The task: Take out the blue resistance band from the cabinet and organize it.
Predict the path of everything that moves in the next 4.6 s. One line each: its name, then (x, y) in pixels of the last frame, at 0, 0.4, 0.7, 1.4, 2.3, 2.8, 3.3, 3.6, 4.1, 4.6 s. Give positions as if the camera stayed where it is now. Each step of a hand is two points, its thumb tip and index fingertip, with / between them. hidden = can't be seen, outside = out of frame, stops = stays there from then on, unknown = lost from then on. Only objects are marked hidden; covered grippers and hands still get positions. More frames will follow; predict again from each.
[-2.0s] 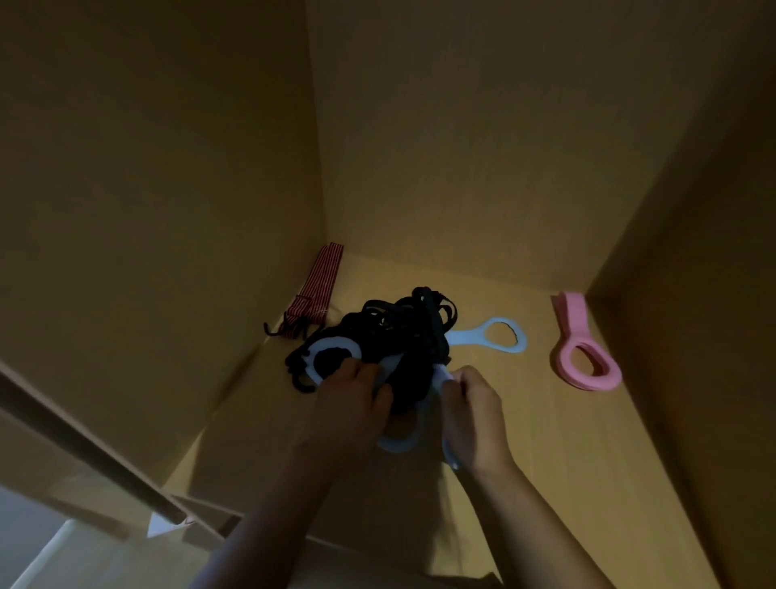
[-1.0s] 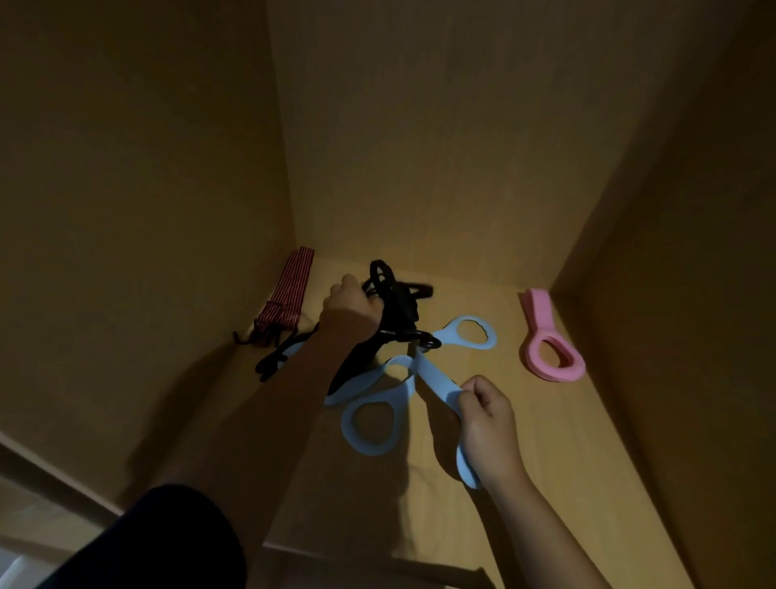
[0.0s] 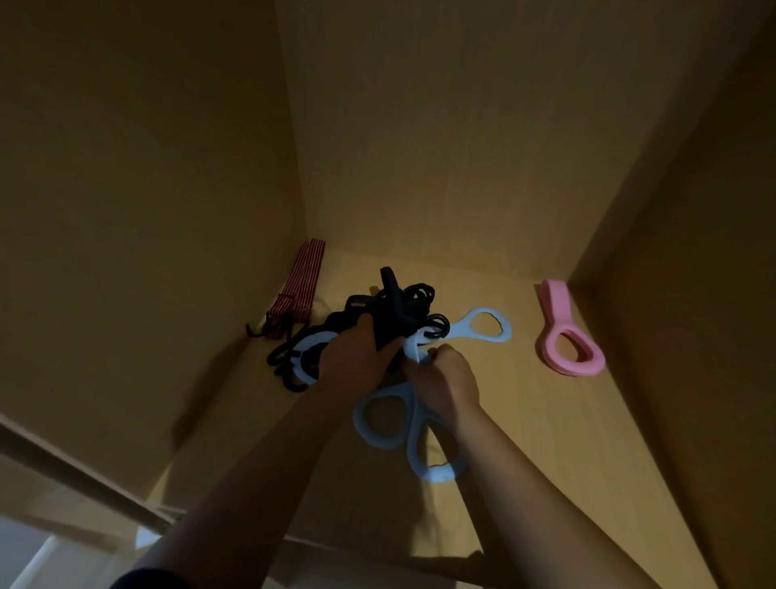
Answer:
blue resistance band: (416, 389) (426, 369) (465, 348) (472, 374) (475, 474) (459, 473) (453, 458) (473, 427) (480, 421) (457, 426)
black resistance band with hooks: (376, 322) (387, 316) (398, 312) (386, 314) (395, 331) stops
left hand: (399, 330)/(376, 325) (399, 306)/(396, 316) (418, 294)/(410, 305) (404, 298)/(414, 316) (493, 417)/(488, 424) (479, 451)/(459, 457) (413, 371)/(432, 356) (428, 352)/(457, 343) (450, 355)/(470, 344) (425, 340)/(451, 346)
right hand: (409, 358)/(425, 368) (446, 346)/(451, 356) (470, 347)/(470, 349) (474, 379)/(470, 389) (516, 363)/(483, 414) (442, 397)/(453, 368) (472, 379)/(466, 365) (491, 342)/(492, 325) (494, 329)/(493, 313) (475, 340)/(477, 328)

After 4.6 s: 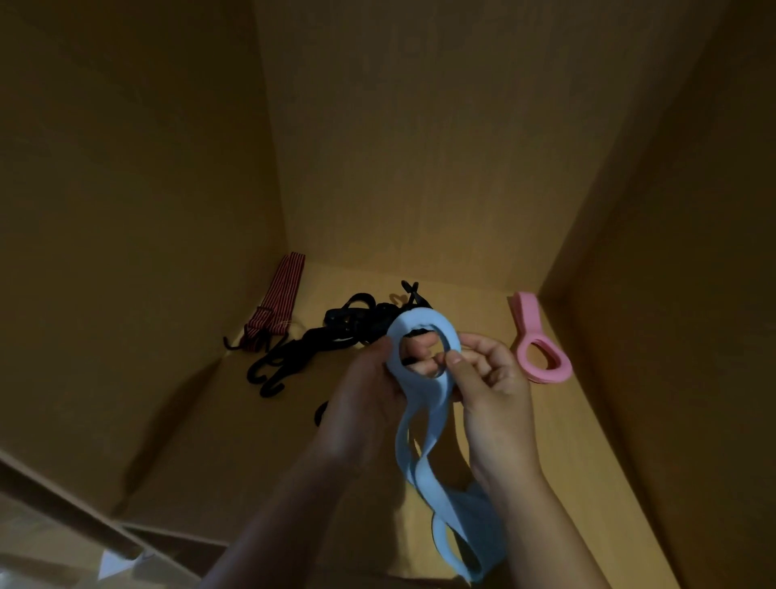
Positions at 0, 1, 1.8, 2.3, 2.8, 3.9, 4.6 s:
blue resistance band: (432, 431) (468, 279) (455, 216) (436, 249) (404, 301) (483, 380) (586, 460)
left hand: (401, 349)/(426, 354) (461, 88)/(492, 127) outside/(461, 14) (337, 123)/(373, 123) (365, 293)/(363, 338) (474, 368)/(487, 371) (595, 421)/(581, 439)
right hand: (448, 348)/(450, 336) (462, 230)/(481, 225) (421, 219)/(423, 222) (424, 280)/(434, 277) (409, 247)/(409, 228) (481, 303)/(492, 297) (569, 480)/(579, 471)

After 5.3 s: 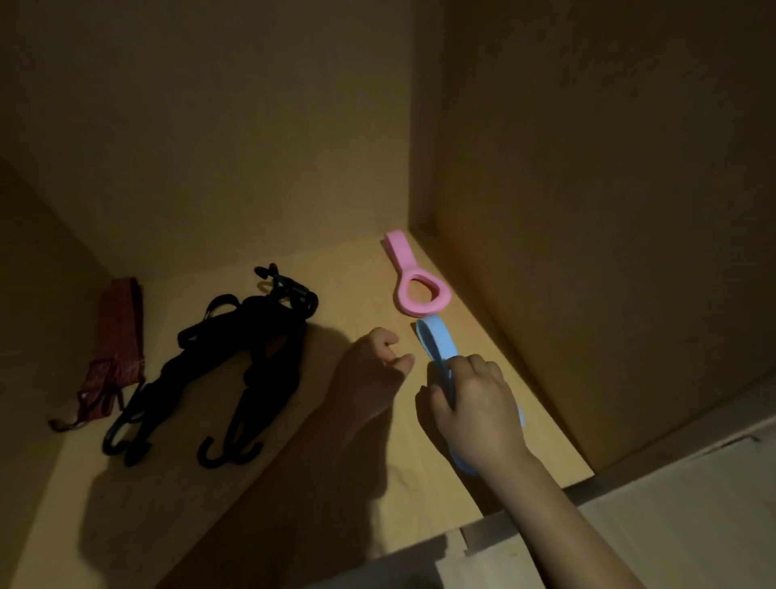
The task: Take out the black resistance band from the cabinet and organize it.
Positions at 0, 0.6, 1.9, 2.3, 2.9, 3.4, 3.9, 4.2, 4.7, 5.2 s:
blue resistance band: (451, 383) (460, 401) stops
black resistance band with hooks: (236, 352) (245, 349) (243, 419) (239, 427) (241, 426) (243, 399) (258, 395) (239, 402) (201, 402) (226, 399)
left hand: (415, 353)/(398, 343) (268, 355)/(238, 331) (299, 378)/(292, 387) (258, 359)/(247, 380) (162, 337)/(200, 344) (216, 184)/(256, 217) (80, 229)/(97, 230) (44, 214)/(52, 227) (10, 146)/(24, 159) (154, 243)/(292, 280)
right hand: (434, 378)/(441, 366) (290, 365)/(292, 355) (317, 319)/(310, 318) (368, 306)/(355, 312) (382, 301)/(369, 313) (308, 279)/(274, 291) (287, 320)/(280, 324) (234, 294)/(229, 345) (186, 339)/(185, 305) (160, 201)/(161, 222)

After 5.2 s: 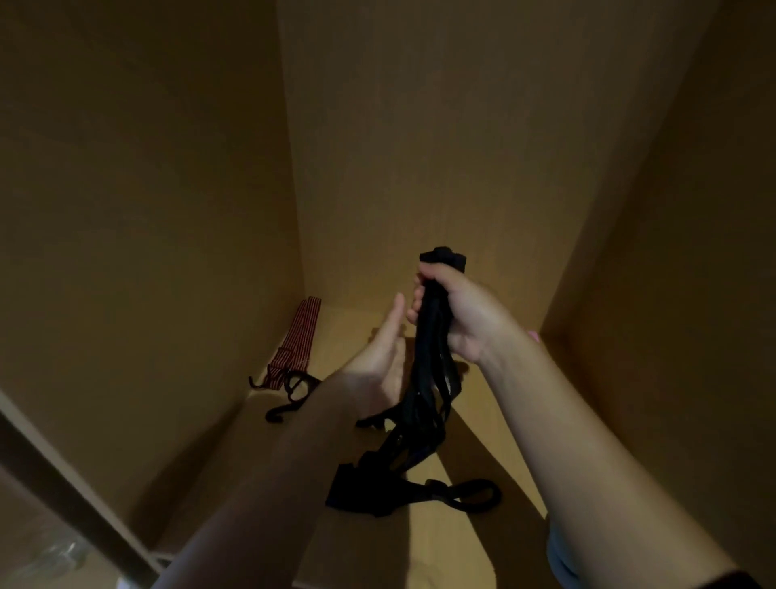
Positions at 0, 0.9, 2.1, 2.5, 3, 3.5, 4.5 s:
black resistance band with hooks: (424, 401) (314, 441) (363, 409) (386, 397) (361, 410) (318, 445) (341, 456)
left hand: (410, 288)/(461, 340) (261, 375)/(282, 379) (374, 335)/(374, 326) (389, 303)/(440, 357) (391, 341)/(405, 334) (323, 362)/(330, 359) (323, 351)/(329, 349)
right hand: (413, 264)/(408, 276) (337, 358)/(339, 380) (356, 260)/(355, 277) (426, 238)/(418, 252) (393, 340)/(394, 394) (358, 469)/(361, 468) (398, 382)/(405, 385)

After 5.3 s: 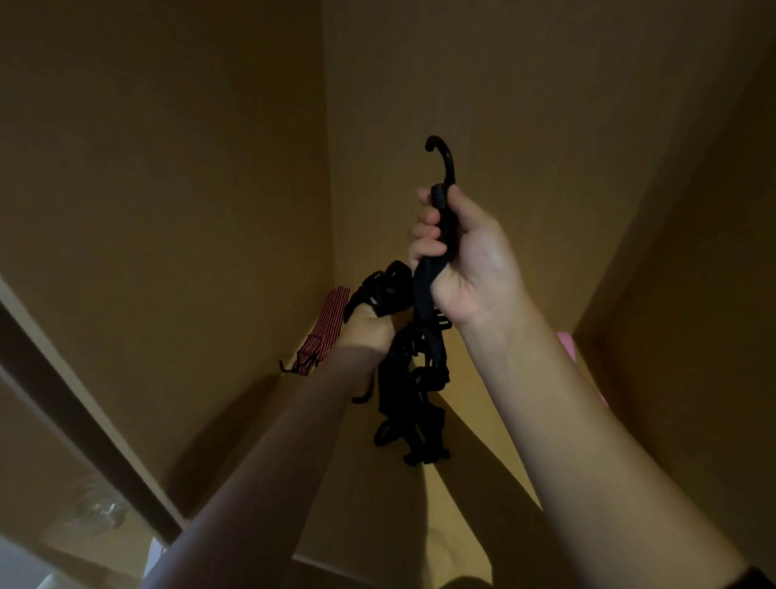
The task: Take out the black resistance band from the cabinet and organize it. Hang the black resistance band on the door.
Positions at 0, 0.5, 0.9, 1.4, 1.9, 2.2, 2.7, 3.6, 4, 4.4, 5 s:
black resistance band with hooks: (412, 346) (413, 324) (407, 316) (417, 383) (450, 416) (441, 415) (481, 486) hidden hidden hidden hidden
left hand: (428, 312)/(429, 306) (404, 323)/(406, 302) (427, 300)/(432, 305) (405, 269)/(459, 303) (505, 403)/(494, 397) (469, 407)/(487, 392) (557, 470)/(545, 484) unknown
right hand: (442, 188)/(419, 193) (444, 123)/(415, 121) (453, 99)/(427, 95) (510, 233)/(499, 230) (530, 261)/(526, 254) (529, 286)/(530, 279) (573, 444)/(557, 430) unknown

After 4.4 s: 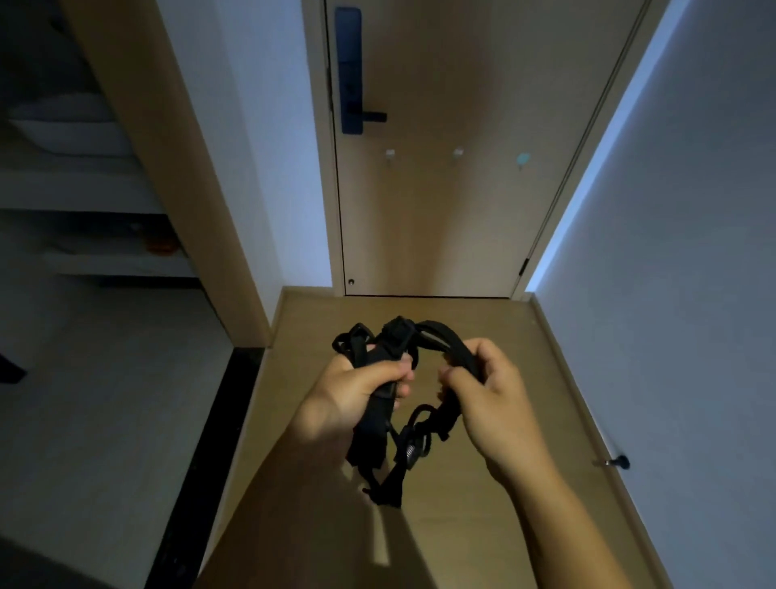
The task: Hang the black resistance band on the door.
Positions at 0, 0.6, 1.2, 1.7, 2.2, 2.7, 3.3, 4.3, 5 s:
black resistance band with hooks: (394, 401) (415, 238) (417, 174) (383, 137) (386, 122) (389, 130) (379, 132) (388, 84) (386, 9)
left hand: (408, 359)/(416, 356) (417, 219)/(420, 202) (416, 171)/(420, 159) (391, 172)/(384, 168) (392, 142)/(389, 141) (399, 143)/(396, 134) (386, 133)/(384, 128) (400, 87)/(398, 72) outside
right hand: (441, 363)/(437, 363) (440, 201)/(441, 204) (438, 129)/(436, 127) (410, 76)/(407, 75) (416, 73)/(413, 71) (438, 82)/(436, 80) (442, 102)/(440, 97) (397, 80)/(398, 76) outside

